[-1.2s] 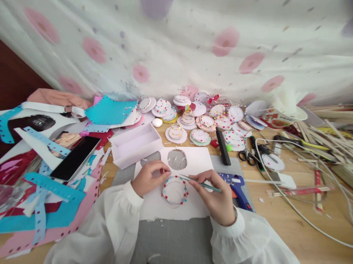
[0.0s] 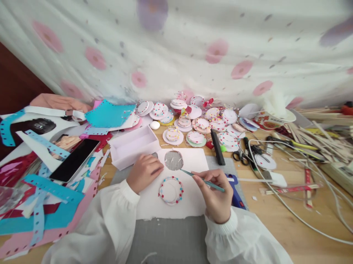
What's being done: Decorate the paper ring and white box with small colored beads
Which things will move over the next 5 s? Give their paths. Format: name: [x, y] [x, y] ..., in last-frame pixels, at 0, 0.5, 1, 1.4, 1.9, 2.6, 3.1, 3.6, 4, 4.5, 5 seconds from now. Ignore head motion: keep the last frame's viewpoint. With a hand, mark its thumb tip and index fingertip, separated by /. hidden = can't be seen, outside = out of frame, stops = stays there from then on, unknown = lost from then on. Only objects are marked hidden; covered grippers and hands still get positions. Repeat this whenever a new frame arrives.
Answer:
teal tweezers: [204, 181] [208, 181] [207, 186] [184, 206] [157, 192] [151, 196] [155, 197] [155, 198] [155, 198] [154, 197] [182, 211]
paper ring with red and blue beads: [170, 191] [170, 191] [165, 183] stops
blue hot glue gun: [234, 188] [234, 188] [234, 188] [234, 188] [234, 188] [213, 163] [202, 171] [202, 171] [202, 172] [236, 181] [235, 187]
left hand: [163, 168]/[163, 170] [160, 165]/[161, 166] [166, 197]/[170, 169] [181, 194]/[184, 215] [161, 174]/[161, 186] [159, 179]/[154, 191] [162, 183]/[156, 194] [162, 185]/[157, 195] [161, 185]/[157, 194] [160, 180]/[156, 193] [182, 186]/[180, 205]
right hand: [195, 178]/[206, 182] [198, 178]/[210, 183] [197, 182]/[211, 190] [180, 212]/[192, 224] [227, 195]/[244, 190] [204, 172]/[220, 166] [196, 180]/[209, 173] [195, 181]/[208, 175] [195, 181]/[208, 176] [229, 188]/[244, 184] [178, 208]/[182, 210]

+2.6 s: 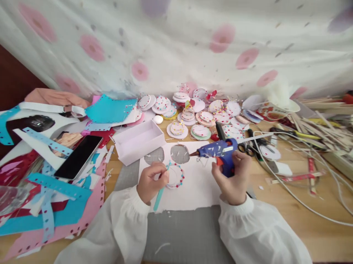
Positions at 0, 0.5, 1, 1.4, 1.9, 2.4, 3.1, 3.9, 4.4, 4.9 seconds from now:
teal tweezers: [162, 188] [166, 189] [165, 191] [165, 190] [164, 189] [195, 202] [209, 183] [205, 183] stops
blue hot glue gun: [222, 154] [210, 162] [210, 163] [211, 164] [243, 171] [243, 178] stops
left hand: [168, 171]/[164, 184] [171, 176]/[166, 186] [171, 178]/[166, 188] [170, 178]/[167, 187] [169, 173]/[166, 186] [194, 178]/[193, 196] [181, 185]/[183, 164] [180, 184]/[183, 168] stops
right hand: [213, 163]/[230, 156] [204, 171]/[218, 164] [204, 172]/[217, 167] [204, 173]/[217, 167] [237, 179]/[251, 174] [191, 199]/[195, 201] [203, 176]/[209, 179] [198, 178]/[205, 181] stops

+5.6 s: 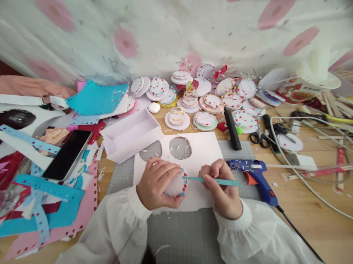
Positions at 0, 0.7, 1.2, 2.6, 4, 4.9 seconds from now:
teal tweezers: [213, 180] [225, 171] [230, 169] [213, 171] [223, 193] [155, 200]
paper ring with red and blue beads: [175, 184] [179, 182] [181, 181] [181, 188] stops
left hand: [185, 194]/[185, 171] [191, 212]/[186, 168] [185, 198]/[181, 167] [179, 166]/[181, 163] [185, 170]/[191, 179] [156, 175]/[158, 187]
right hand: [206, 174]/[215, 178] [222, 166]/[220, 167] [217, 170]/[218, 164] [203, 171]/[204, 169] [210, 183]/[207, 184] [187, 176]/[185, 167]

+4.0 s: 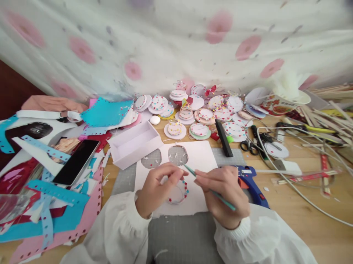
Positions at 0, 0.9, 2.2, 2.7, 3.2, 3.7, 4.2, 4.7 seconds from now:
teal tweezers: [211, 188] [155, 196] [107, 195] [155, 189] [164, 189] stops
blue hot glue gun: [248, 180] [248, 180] [248, 180] [248, 180] [248, 177] [212, 157] [209, 162] [209, 161]
left hand: [181, 171]/[186, 179] [157, 174]/[158, 185] [116, 169]/[112, 182] [158, 165]/[157, 177] [171, 171]/[168, 185] stops
right hand: [202, 182]/[197, 180] [183, 179]/[182, 171] outside [229, 215]/[219, 198] [245, 183]/[258, 182] [204, 164]/[218, 159] [201, 170]/[215, 162] [202, 170]/[215, 162]

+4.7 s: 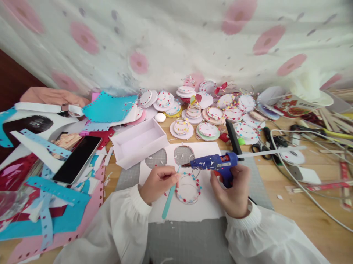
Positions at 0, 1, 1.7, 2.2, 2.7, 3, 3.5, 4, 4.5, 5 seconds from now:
teal tweezers: [171, 194] [171, 195] [173, 197] [207, 215] [227, 181] [217, 185] [213, 189] [212, 189] [220, 188] [218, 184]
paper ring with red and blue beads: [188, 188] [188, 188] [188, 188] [188, 188] [188, 188] [189, 190] [189, 191] [187, 191] [188, 192] [188, 205]
blue hot glue gun: [218, 164] [218, 166] [249, 177] stops
left hand: [179, 175]/[176, 189] [179, 175]/[177, 189] [178, 172]/[177, 187] [205, 182]/[192, 201] [179, 175]/[179, 180] [180, 178]/[180, 183] [181, 179]/[180, 184] [181, 179]/[180, 183] [181, 180]/[181, 185] [187, 193]/[183, 200]
right hand: [211, 174]/[227, 166] [210, 174]/[224, 165] [245, 187]/[263, 181] [199, 195]/[197, 207] [219, 173]/[225, 177] [209, 177]/[217, 183] [205, 182]/[213, 188] [204, 183]/[213, 189] [212, 180]/[220, 185] [211, 180]/[216, 180]

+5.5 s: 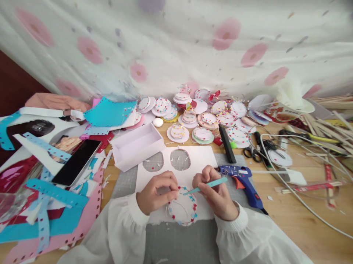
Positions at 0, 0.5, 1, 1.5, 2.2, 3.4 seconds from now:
teal tweezers: [207, 186] [213, 200] [200, 205] [285, 222] [307, 210] [276, 206]
paper ring with red and blue beads: [182, 206] [181, 195] [176, 188] [292, 188] [271, 192] [182, 186]
left hand: [181, 192]/[177, 200] [179, 185]/[177, 191] [171, 176]/[175, 181] [147, 191]/[153, 188] [143, 196]/[149, 191] [167, 213]/[178, 195]
right hand: [201, 183]/[208, 183] [204, 194]/[213, 197] [191, 199]/[193, 199] [273, 205]/[265, 197] [273, 201]/[290, 190] [248, 190]/[270, 191]

